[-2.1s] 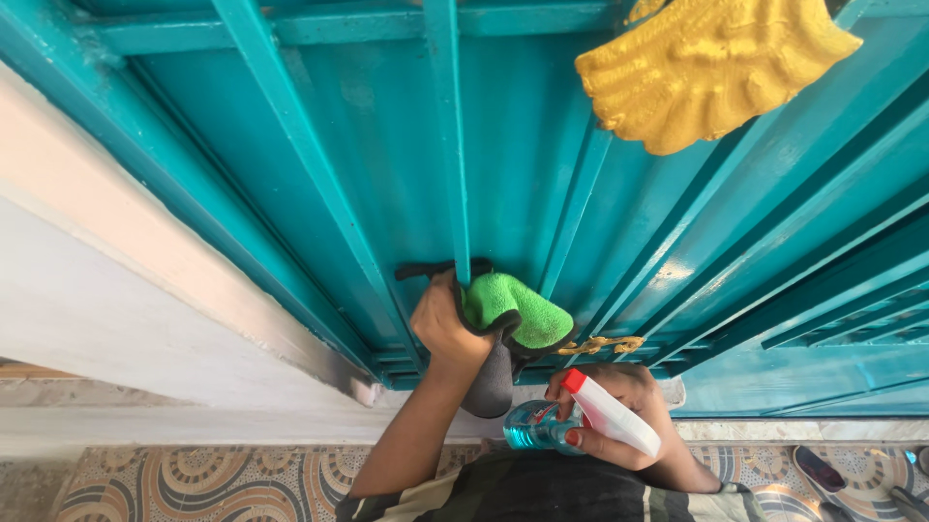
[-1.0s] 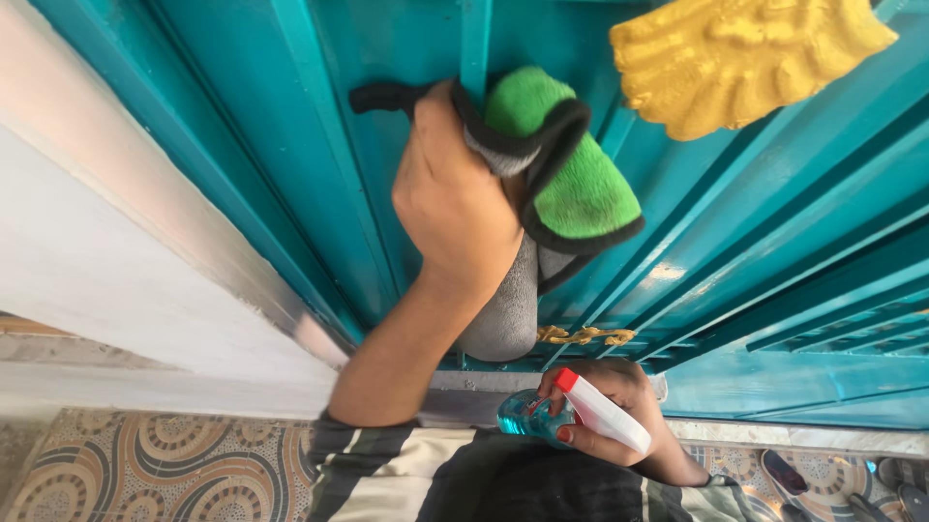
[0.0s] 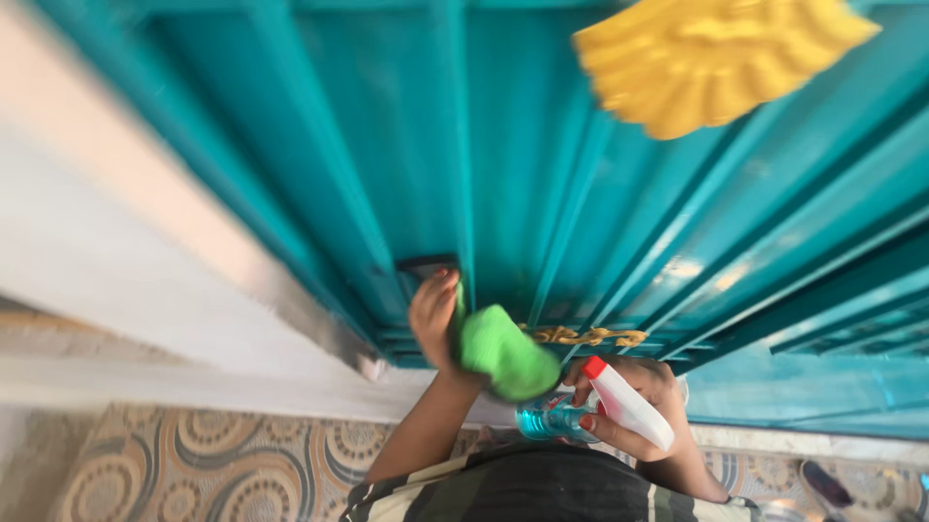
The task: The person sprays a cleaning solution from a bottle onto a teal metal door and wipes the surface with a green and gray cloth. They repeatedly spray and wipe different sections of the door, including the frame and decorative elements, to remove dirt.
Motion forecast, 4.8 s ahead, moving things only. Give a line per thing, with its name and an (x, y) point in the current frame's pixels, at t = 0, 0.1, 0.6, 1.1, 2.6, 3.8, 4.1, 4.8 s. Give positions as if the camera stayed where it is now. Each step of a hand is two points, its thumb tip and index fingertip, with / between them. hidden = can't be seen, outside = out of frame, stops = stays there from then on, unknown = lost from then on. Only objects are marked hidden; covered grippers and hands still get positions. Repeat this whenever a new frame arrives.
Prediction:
green and gray cloth: (501, 348) (489, 368) (618, 222) (534, 309) (521, 313) (511, 300) (585, 241) (614, 233)
spray bottle of blue cleaner: (588, 413) (603, 415) (590, 411) (586, 411) (620, 413) (669, 416) (655, 410) (652, 395)
left hand: (473, 304)/(455, 290) (444, 312)/(439, 293) (631, 180)/(581, 109) (565, 297)/(556, 282) (555, 313)/(544, 278) (565, 268)/(573, 247) (656, 197)/(670, 148) (685, 241)/(676, 181)
right hand: (584, 422)/(583, 389) (588, 425)/(589, 397) (579, 420)/(580, 390) (577, 423)/(578, 402) (631, 429)/(626, 392) (679, 428)/(685, 379) (663, 418)/(665, 371) (653, 389)/(661, 352)

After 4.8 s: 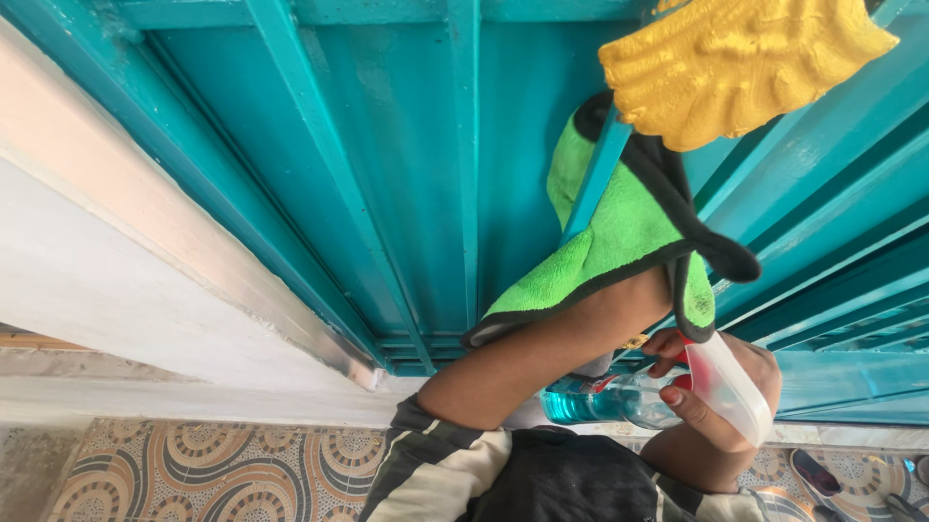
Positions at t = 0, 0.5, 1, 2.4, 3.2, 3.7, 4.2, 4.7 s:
green and gray cloth: (617, 232) (595, 302) (629, 244) (642, 216) (591, 322) (576, 318) (714, 220) (642, 279)
spray bottle of blue cleaner: (660, 394) (678, 397) (716, 425) (716, 443) (707, 442) (712, 449) (720, 445) (714, 433)
left hand: (690, 238)/(679, 177) (644, 325)/(632, 330) (721, 263)/(693, 218) (747, 234)/(733, 200) (625, 351)/(588, 306) (597, 333)/(588, 322) (752, 211)/(760, 169) (668, 288)/(676, 262)
right hand: (662, 389)/(668, 350) (679, 399)/(687, 358) (726, 426)/(741, 400) (728, 452)/(740, 422) (708, 445)/(719, 405) (715, 458)/(726, 420) (726, 448)/(737, 408) (715, 437)/(728, 398)

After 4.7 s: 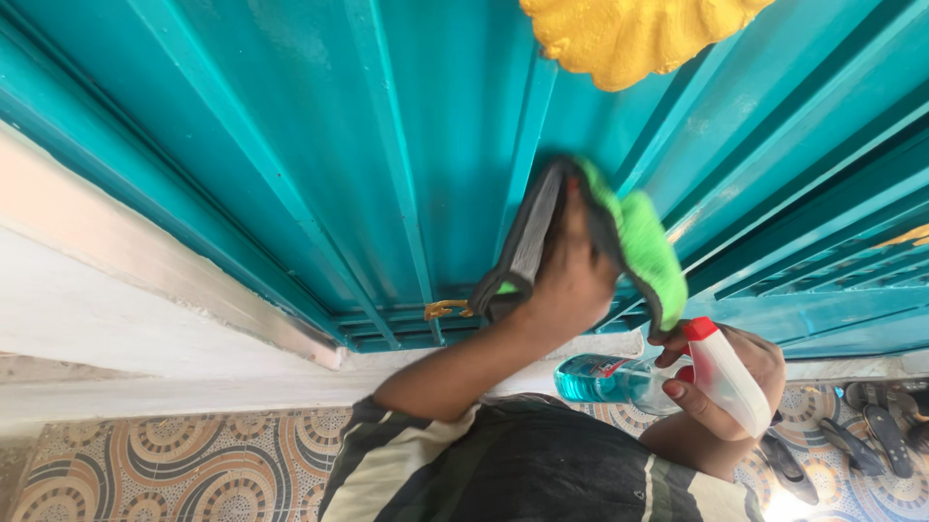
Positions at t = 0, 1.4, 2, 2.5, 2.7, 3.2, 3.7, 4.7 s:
green and gray cloth: (588, 239) (705, 206) (661, 236) (648, 236) (717, 174) (712, 193) (651, 260) (775, 127)
spray bottle of blue cleaner: (662, 380) (730, 389) (724, 370) (723, 369) (722, 375) (717, 385) (712, 381) (727, 401)
left hand: (613, 245)/(618, 219) (825, 175)/(815, 144) (746, 254)/(731, 257) (715, 236)/(702, 221) (756, 201)/(743, 177) (757, 213)/(751, 171) (702, 256)/(693, 202) (887, 126)/(872, 85)
right hand: (662, 383)/(673, 345) (742, 374)/(753, 327) (738, 361)/(741, 322) (742, 356)/(745, 314) (740, 365)/(743, 325) (733, 388)/(738, 341) (727, 382)/(730, 340) (740, 406)/(743, 368)

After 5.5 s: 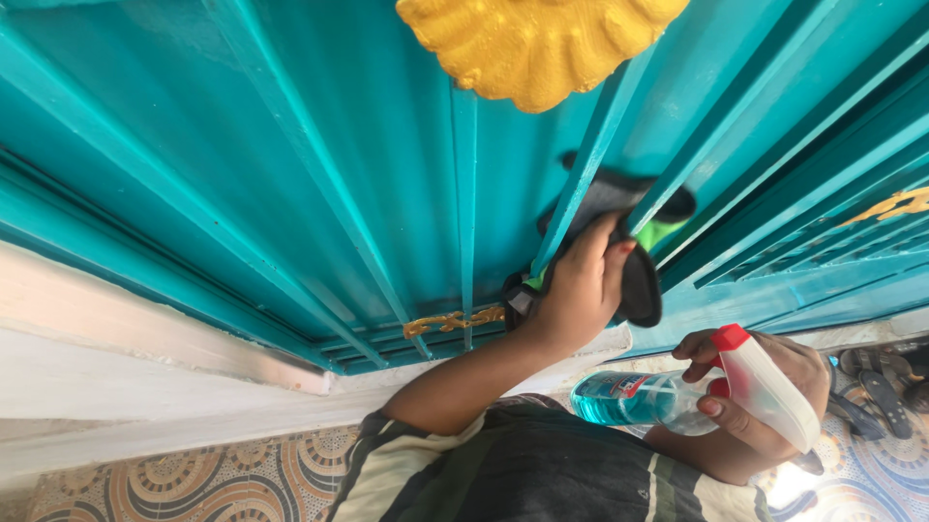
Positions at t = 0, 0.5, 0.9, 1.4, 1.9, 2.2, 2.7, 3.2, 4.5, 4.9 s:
green and gray cloth: (617, 239) (613, 241) (634, 209) (650, 189) (617, 246) (734, 151) (612, 235) (589, 240) (602, 239) (494, 303)
spray bottle of blue cleaner: (691, 394) (694, 388) (688, 386) (691, 394) (692, 402) (682, 397) (672, 400) stops
left hand: (630, 243)/(625, 206) (827, 176)/(772, 98) (606, 263)/(612, 217) (681, 206)/(651, 176) (850, 22)/(810, 31) (811, 91)/(765, 81) (650, 243)/(627, 218) (617, 254)/(607, 224) (606, 268)/(608, 231) (548, 315)/(526, 295)
right hand: (696, 405)/(702, 363) (677, 399)/(705, 357) (695, 395)/(696, 351) (694, 413)/(703, 362) (701, 416)/(701, 363) (684, 416)/(691, 369) (670, 417)/(671, 367) (672, 418)/(673, 370) (679, 418)/(675, 375) (672, 413)/(670, 368)

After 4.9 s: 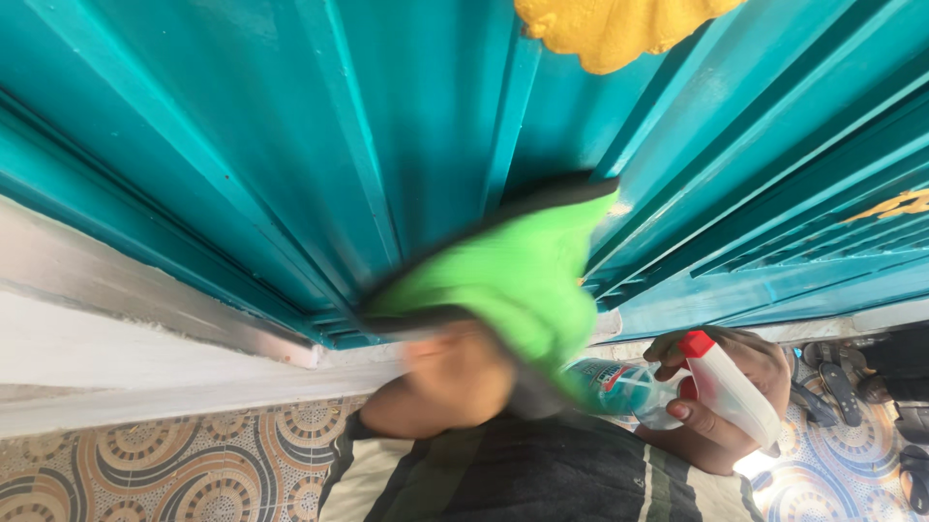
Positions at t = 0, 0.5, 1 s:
green and gray cloth: (508, 283) (392, 372) (478, 209)
spray bottle of blue cleaner: (668, 389) (656, 384) (644, 383)
left hand: (561, 299)/(544, 276) (503, 216)/(497, 203) (511, 210)/(524, 182)
right hand: (670, 405)/(669, 361) (659, 401)/(664, 356) (643, 399)/(645, 351)

